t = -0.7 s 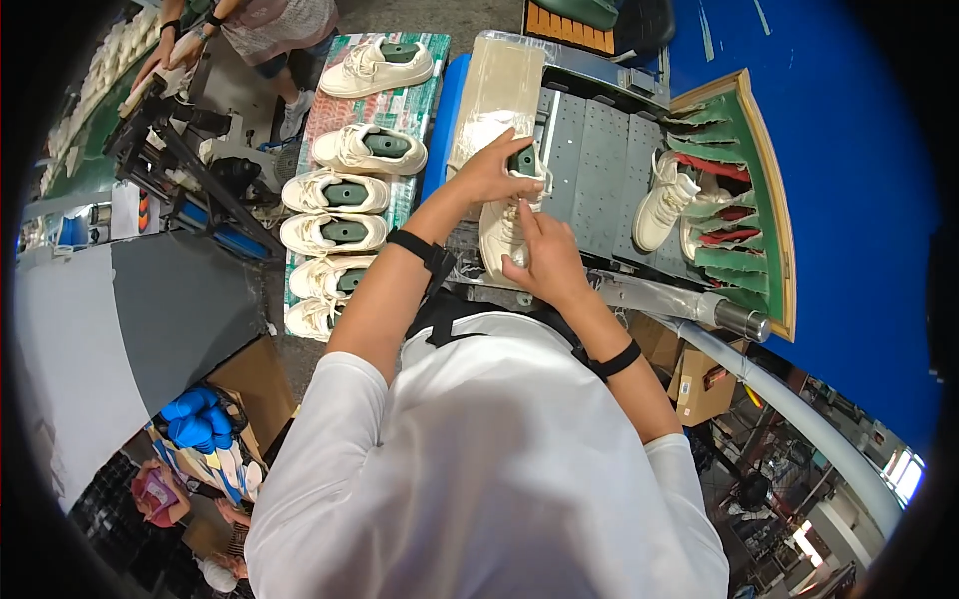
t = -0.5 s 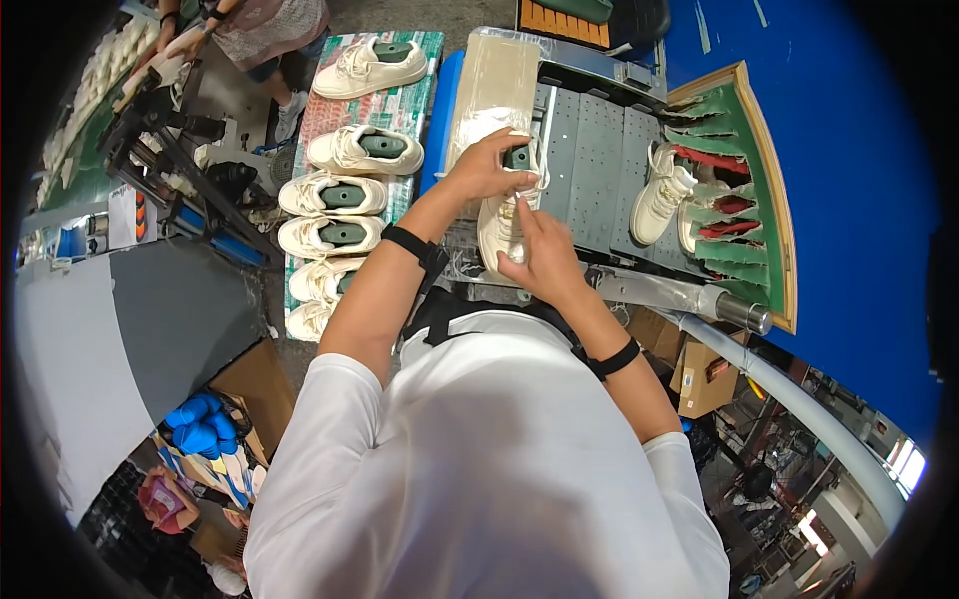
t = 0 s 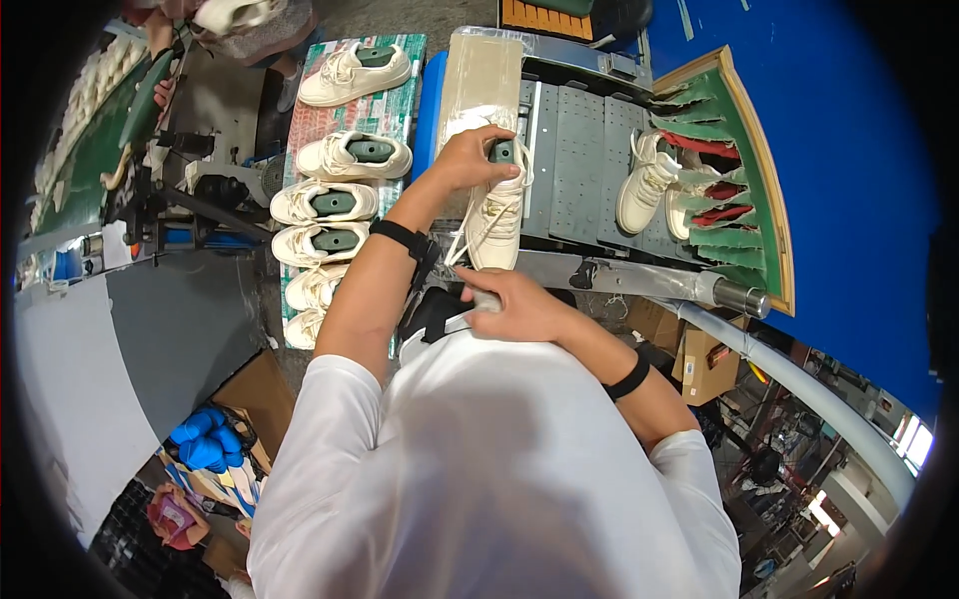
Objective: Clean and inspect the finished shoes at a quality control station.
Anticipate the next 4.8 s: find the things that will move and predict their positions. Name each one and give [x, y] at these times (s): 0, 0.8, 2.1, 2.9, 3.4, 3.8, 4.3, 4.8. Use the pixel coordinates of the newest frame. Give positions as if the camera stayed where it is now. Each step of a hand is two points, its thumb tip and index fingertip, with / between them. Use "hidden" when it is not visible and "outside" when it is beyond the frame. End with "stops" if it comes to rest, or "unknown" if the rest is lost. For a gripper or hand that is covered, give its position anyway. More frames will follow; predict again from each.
cream lace-up sneaker with green last: [496, 202] [497, 209] [459, 194] [375, 107] [356, 113] stops
cream lace-up sneaker with green last: [646, 186] [646, 186] [646, 186] [646, 186] [646, 186] [633, 170] [615, 174] [479, 195]
small white-handled lace hook: [479, 294] [535, 248] [504, 220] [551, 253] [552, 254] [590, 285] [619, 304] [570, 266]
left hand: [515, 175]/[510, 142] [519, 175]/[514, 138] [466, 177]/[450, 169] [377, 115]/[390, 86] [428, 126]/[438, 100] [648, 210]/[623, 162] [629, 176]/[608, 157] [494, 205]/[440, 163]
right hand: [473, 320]/[461, 274] [518, 258]/[535, 206] [498, 235]/[505, 209] [543, 258]/[552, 244] [543, 262]/[551, 244] [584, 296]/[587, 279] [613, 311]/[617, 295] [572, 268]/[569, 249]

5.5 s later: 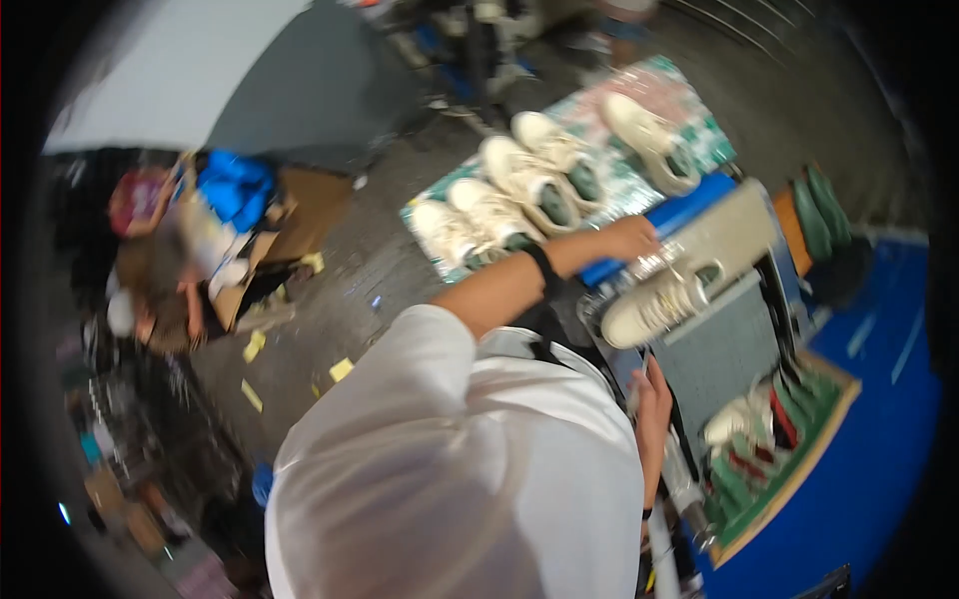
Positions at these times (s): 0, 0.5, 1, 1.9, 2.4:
small white-handled lace hook: [640, 377] [654, 330] [611, 302] [640, 388] [645, 359]
left hand: [657, 251]/[647, 249] [692, 288]/[715, 255] [686, 276]/[704, 254] [695, 292]/[702, 257] [695, 292]/[703, 259]
right hand: [641, 374]/[648, 357] [635, 329]/[683, 305] [592, 308]/[603, 285] [624, 387]/[663, 362] [634, 356]/[674, 335]

